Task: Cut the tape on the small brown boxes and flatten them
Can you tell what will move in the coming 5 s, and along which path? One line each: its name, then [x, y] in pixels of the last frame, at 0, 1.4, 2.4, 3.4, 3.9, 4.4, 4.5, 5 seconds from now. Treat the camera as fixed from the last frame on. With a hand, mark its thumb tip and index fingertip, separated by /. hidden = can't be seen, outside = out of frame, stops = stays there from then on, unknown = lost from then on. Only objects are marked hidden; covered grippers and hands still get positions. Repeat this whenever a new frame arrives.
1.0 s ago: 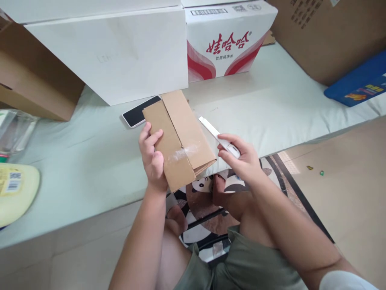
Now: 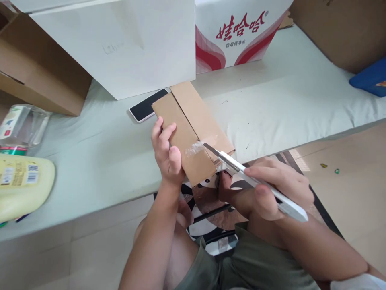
small brown cardboard box: [193, 133] [190, 132] [185, 121] [192, 135] [178, 140] [173, 127] [173, 128] [217, 120]
white utility knife: [256, 183] [269, 164] hidden hidden hidden hidden hidden hidden
left hand: [171, 151]/[175, 125] [170, 149]/[172, 127] [152, 137]/[149, 131] [155, 136]/[154, 135] [132, 133]/[136, 134] [119, 129]/[132, 131] [106, 130]/[129, 129] [146, 135]/[146, 132]
right hand: [250, 183]/[238, 175] [280, 185]/[259, 156] [224, 147]/[230, 116] [245, 135]/[241, 135] [238, 130]/[246, 120] [236, 131]/[233, 137] [229, 133]/[233, 140] [261, 139]/[261, 140]

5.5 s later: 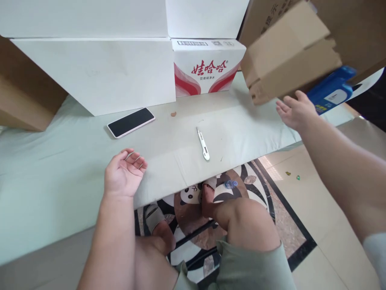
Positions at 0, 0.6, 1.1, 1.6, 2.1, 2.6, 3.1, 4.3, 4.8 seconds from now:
small brown cardboard box: [29, 89] [29, 89] [29, 89] [23, 96] [167, 169] [168, 161] [175, 165] [174, 123] [170, 130]
left hand: [127, 153]/[128, 153] [101, 159]/[104, 160] [26, 186]/[33, 186] [17, 184]/[22, 186] outside/[27, 165] [70, 166]/[103, 171] [120, 150]/[113, 139] [101, 147]/[125, 150] [123, 148]/[141, 149]
right hand: [277, 100]/[284, 100] [226, 124]/[230, 120] [58, 138]/[48, 134] outside [184, 191]/[182, 199] [199, 167]/[193, 162] [212, 177]/[200, 167] [180, 190]/[190, 152] [192, 181]/[193, 150]

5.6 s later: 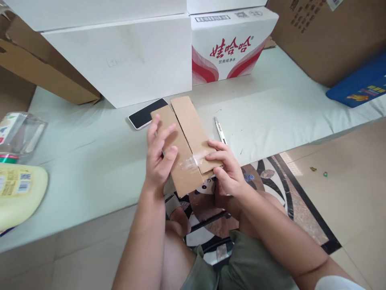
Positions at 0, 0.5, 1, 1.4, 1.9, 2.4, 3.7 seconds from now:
white utility knife: [220, 131] [220, 131] [219, 137] [238, 141] [239, 194] [233, 193] [250, 203]
left hand: [172, 148]/[172, 129] [166, 147]/[175, 137] [162, 148]/[170, 137] [164, 149]/[173, 138] [171, 148]/[180, 135] [172, 148]/[182, 136] [170, 147]/[178, 134]
right hand: [213, 169]/[204, 160] [216, 170]/[204, 157] [217, 155]/[218, 151] [229, 164]/[231, 146] [233, 205]/[238, 208] [228, 190]/[217, 186] [246, 202]/[234, 196]

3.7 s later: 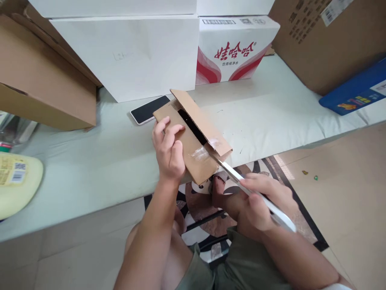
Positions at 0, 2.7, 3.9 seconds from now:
small brown cardboard box: [193, 137] [175, 134] [317, 34]
white utility knife: [255, 193] hidden [225, 144]
left hand: [175, 141]/[184, 129] [114, 127]/[132, 129] [137, 129]/[145, 132]
right hand: [249, 193]/[238, 188] [232, 142]/[227, 144] [315, 76]/[325, 71]

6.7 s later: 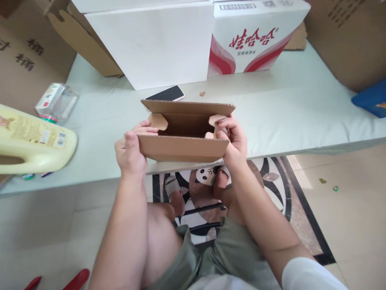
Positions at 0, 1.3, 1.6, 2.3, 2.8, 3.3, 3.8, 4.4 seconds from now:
small brown cardboard box: [186, 131] [197, 138] [199, 135] [199, 138] [204, 135] [161, 124] [210, 133] [196, 147]
left hand: [120, 130]/[153, 137] [165, 137]/[155, 123] [168, 139]/[149, 117] [164, 140]/[172, 133] [207, 156]/[199, 117] [140, 138]/[148, 125] [184, 141]/[166, 131] [205, 116]/[206, 109]
right hand: [218, 131]/[214, 129] [231, 140]/[231, 126] [231, 132]/[248, 101] [238, 139]/[227, 129] [237, 138]/[228, 121] [207, 157]/[194, 136] [228, 144]/[220, 132] [233, 136]/[226, 134]

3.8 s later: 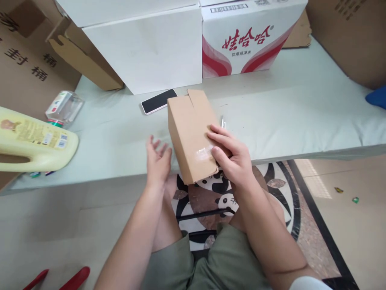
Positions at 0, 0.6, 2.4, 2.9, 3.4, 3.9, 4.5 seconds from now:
small brown cardboard box: [194, 135] [186, 150] [189, 153] [190, 153] [190, 153] [186, 148] [161, 139]
white utility knife: [223, 123] [222, 134] [229, 187] [225, 188] [233, 200] [245, 148] [223, 130]
left hand: [171, 144]/[157, 134] [192, 118]/[193, 111] [194, 114]/[197, 109] [194, 115]/[199, 107] [195, 116]/[199, 106] [179, 105]/[177, 101] unknown
right hand: [209, 148]/[202, 135] [220, 139]/[215, 136] [213, 190]/[209, 182] [199, 175]/[196, 175] [205, 177]/[199, 185] [228, 141]/[230, 131] [216, 153]/[206, 146]

